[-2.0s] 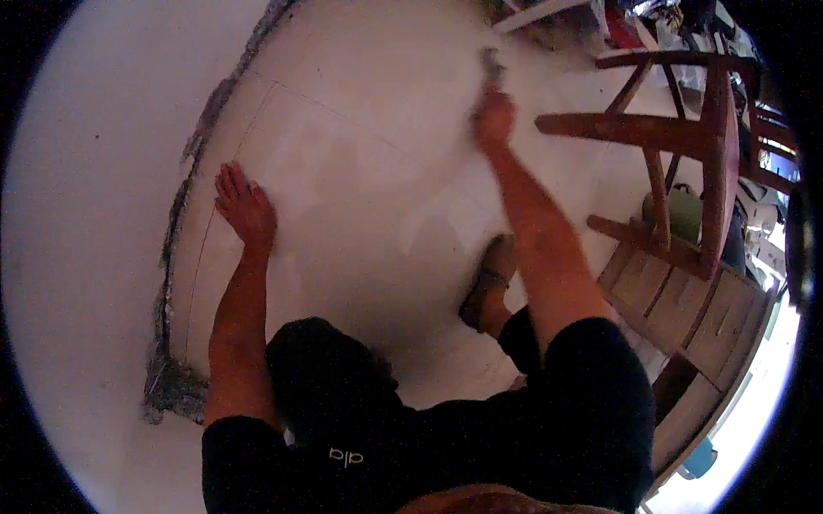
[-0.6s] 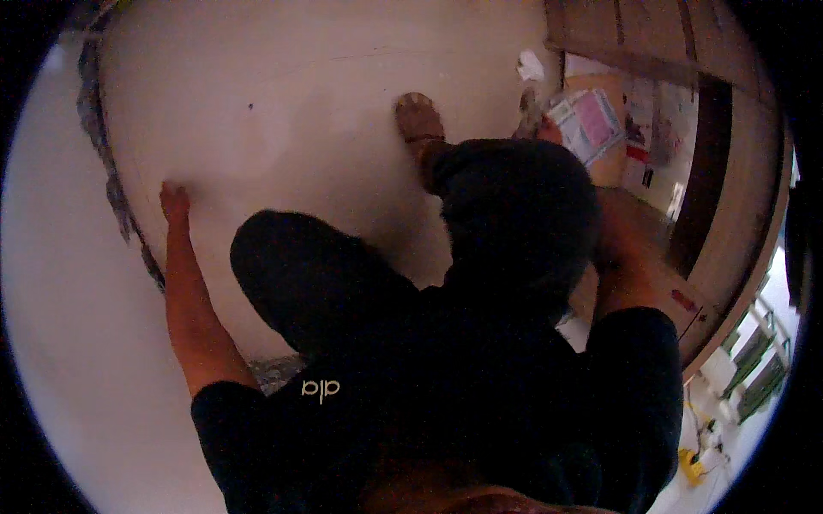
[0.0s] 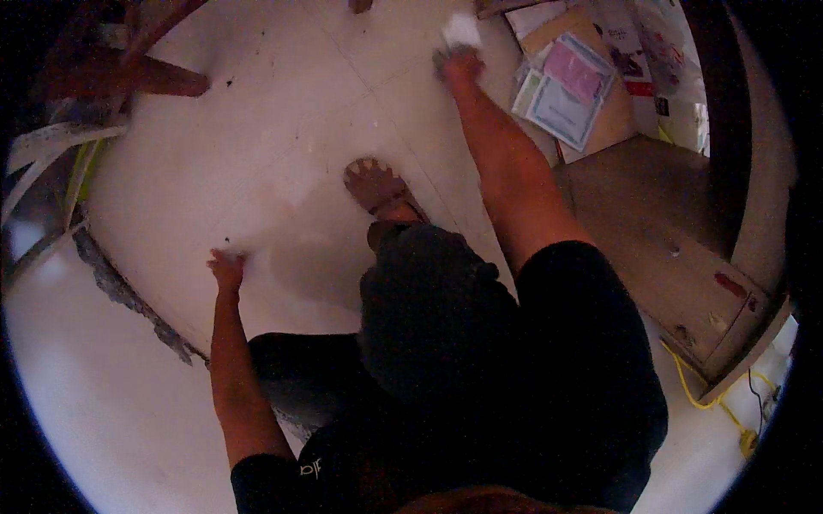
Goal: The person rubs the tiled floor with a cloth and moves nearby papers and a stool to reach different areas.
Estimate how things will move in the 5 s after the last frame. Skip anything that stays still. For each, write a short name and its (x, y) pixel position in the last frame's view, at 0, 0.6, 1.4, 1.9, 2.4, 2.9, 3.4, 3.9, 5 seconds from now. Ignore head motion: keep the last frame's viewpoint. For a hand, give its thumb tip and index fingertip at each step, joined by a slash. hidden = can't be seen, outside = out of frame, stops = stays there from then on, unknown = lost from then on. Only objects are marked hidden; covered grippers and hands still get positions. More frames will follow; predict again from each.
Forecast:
gray cleaning cloth: (450, 59) (412, 103) (313, 250) (286, 97) (327, 195) (390, 148) (364, 101) (509, 262) (421, 130)
crumpled white tissue: (462, 30) outside stops
left hand: (241, 257)/(212, 249) (245, 242)/(230, 232) (305, 276)/(321, 259) (285, 92)/(287, 70) (320, 206)/(334, 191) (395, 149)/(393, 144) (360, 83)/(361, 81) (300, 144)/(300, 117) (266, 151)/(265, 123)
right hand: (443, 58)/(455, 58) (430, 112)/(425, 91) (443, 124)/(445, 99) (444, 135)/(445, 105) (479, 151)/(482, 127) (491, 157)/(498, 137) (423, 174)/(443, 143) (501, 234)/(505, 232) (423, 145)/(421, 136)

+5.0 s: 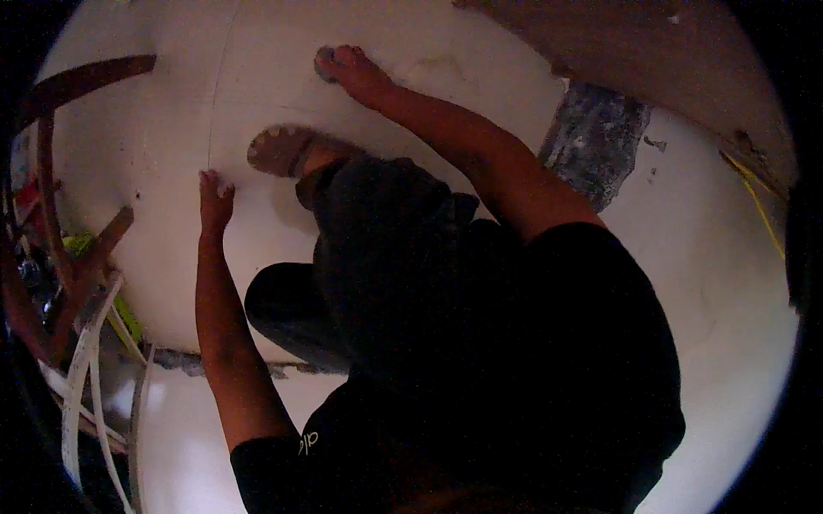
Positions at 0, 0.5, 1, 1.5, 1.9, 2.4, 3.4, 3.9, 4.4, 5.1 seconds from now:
gray cleaning cloth: (329, 63) (523, 87) (445, 27) (431, 35) outside outside outside outside outside outside
left hand: (230, 187)/(211, 169) (228, 191)/(207, 172) (233, 190)/(209, 174) (233, 190)/(211, 171) (233, 205)/(215, 180) (234, 216)/(220, 186) (327, 37)/(326, 7) outside outside outside
right hand: (346, 73)/(338, 66) (512, 81)/(525, 77) (428, 44)/(442, 25) (418, 40)/(425, 27) outside outside outside outside outside outside

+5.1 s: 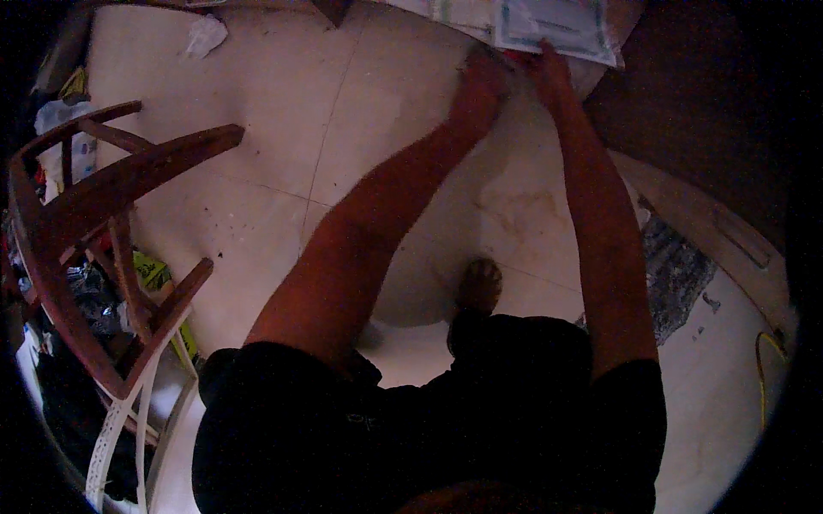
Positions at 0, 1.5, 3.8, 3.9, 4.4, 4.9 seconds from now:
gray cleaning cloth: (489, 67) (455, 62) (314, 90) (274, 91) (555, 262) (583, 267)
stack of papers and certificates: (553, 26) (550, 34) (525, 18) stops
left hand: (499, 90)/(500, 61) (451, 80)/(457, 69) (323, 87)/(320, 74) (295, 86)/(290, 74) (525, 269)/(551, 242) (361, 178)/(375, 148)
right hand: (535, 41)/(530, 37) (540, 31)/(527, 29) (538, 278)/(531, 270) (518, 290)/(511, 282) (562, 265)/(549, 245) (579, 257)/(589, 260)

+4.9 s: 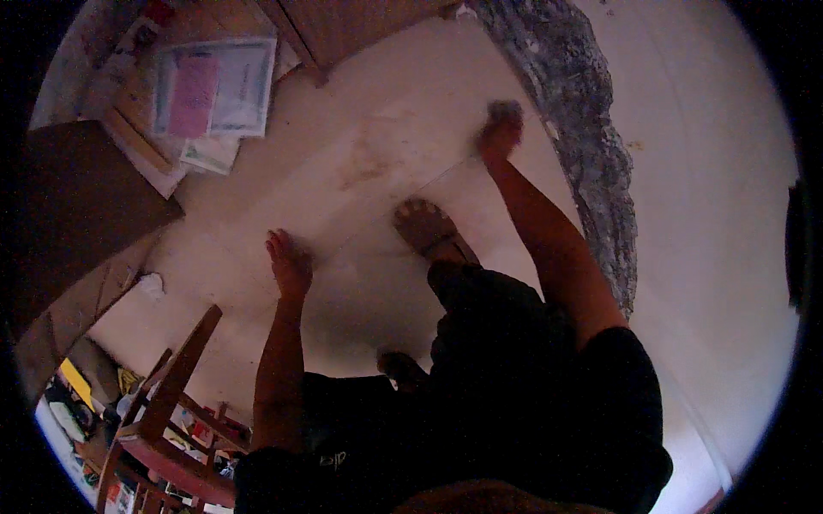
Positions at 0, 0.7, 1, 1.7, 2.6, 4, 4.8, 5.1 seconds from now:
gray cleaning cloth: (504, 116) (441, 34) (368, 76) (342, 80) (287, 224) (451, 111) (442, 108) (445, 95)
right hand: (493, 114)/(506, 105) (433, 50)/(428, 35) (376, 92)/(364, 69) (352, 92)/(348, 78) (298, 217)/(287, 215) (452, 121)/(445, 105) (442, 113)/(437, 104) (444, 105)/(434, 95)

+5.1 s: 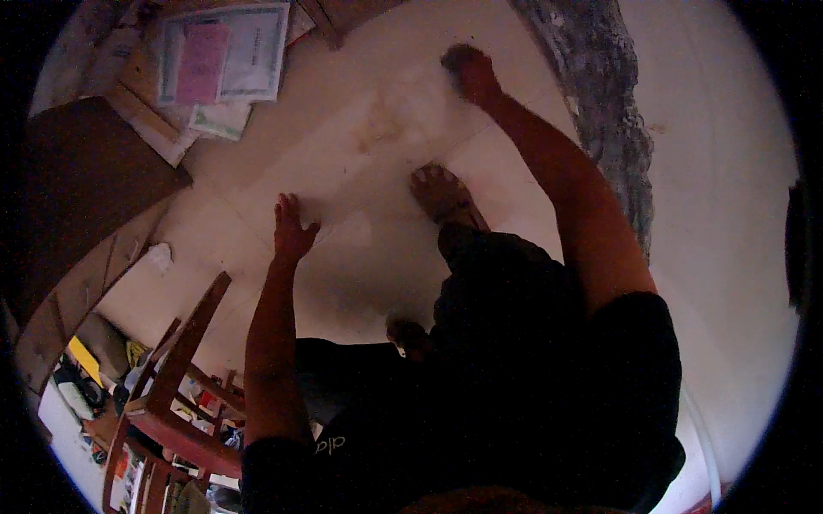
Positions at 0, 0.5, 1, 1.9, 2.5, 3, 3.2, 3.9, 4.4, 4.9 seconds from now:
gray cleaning cloth: (458, 60) (468, 62) (499, 59) (547, 182) (474, 133) (561, 191) (577, 196) (415, 67) (453, 77) (352, 122)
left hand: (316, 224)/(292, 194) (318, 225)/(292, 195) (317, 227)/(295, 195) (303, 227)/(283, 196) (298, 217)/(276, 189) (298, 221)/(278, 191) (298, 223)/(276, 193) (319, 216)/(303, 191) (315, 209)/(298, 185) (304, 232)/(282, 208)
right hand: (457, 71)/(446, 60) (465, 66)/(461, 57) (494, 67)/(491, 60) (547, 194)/(555, 181) (478, 151)/(483, 135) (560, 197)/(573, 186) (560, 188)/(578, 187) (432, 70)/(416, 58) (492, 63)/(480, 55) (374, 139)/(365, 119)

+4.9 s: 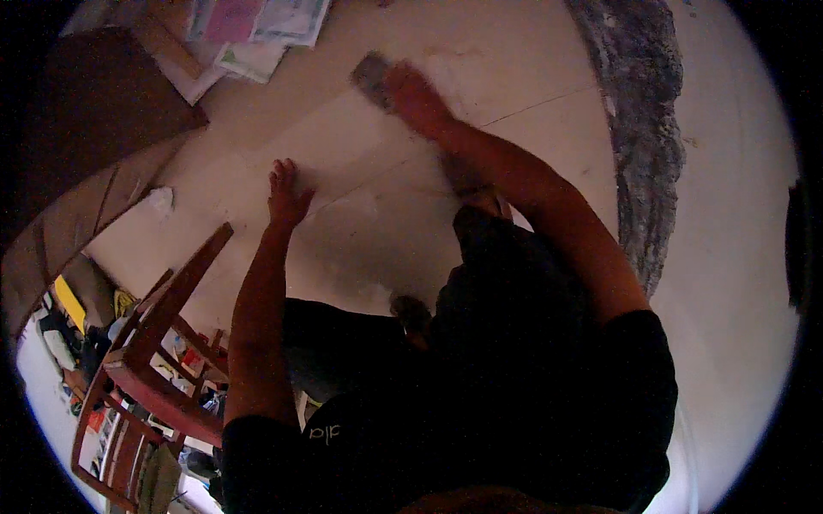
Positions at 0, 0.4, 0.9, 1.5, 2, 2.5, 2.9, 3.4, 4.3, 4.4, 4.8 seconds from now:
gray cleaning cloth: (374, 78) (356, 144) (421, 123) (331, 134) (356, 177) (210, 206) (358, 128) (249, 141) (361, 205) (410, 204) (245, 228)
left hand: (308, 189)/(288, 162) (337, 149)/(321, 134) (431, 124)/(417, 93) (341, 163)/(347, 140) (355, 207)/(358, 191) (227, 189)/(222, 180) (343, 144)/(343, 132) (274, 160)/(269, 143) (366, 221)/(367, 204) (402, 227)/(407, 213) (272, 236)/(263, 229)
right hand: (394, 100)/(388, 78) (357, 142)/(351, 138) (542, 125)/(532, 109) (529, 148)/(524, 131) (485, 158)/(482, 129) (486, 158)/(479, 128) (485, 159)/(486, 129) (479, 166)/(474, 136) (485, 160)/(479, 130) stops

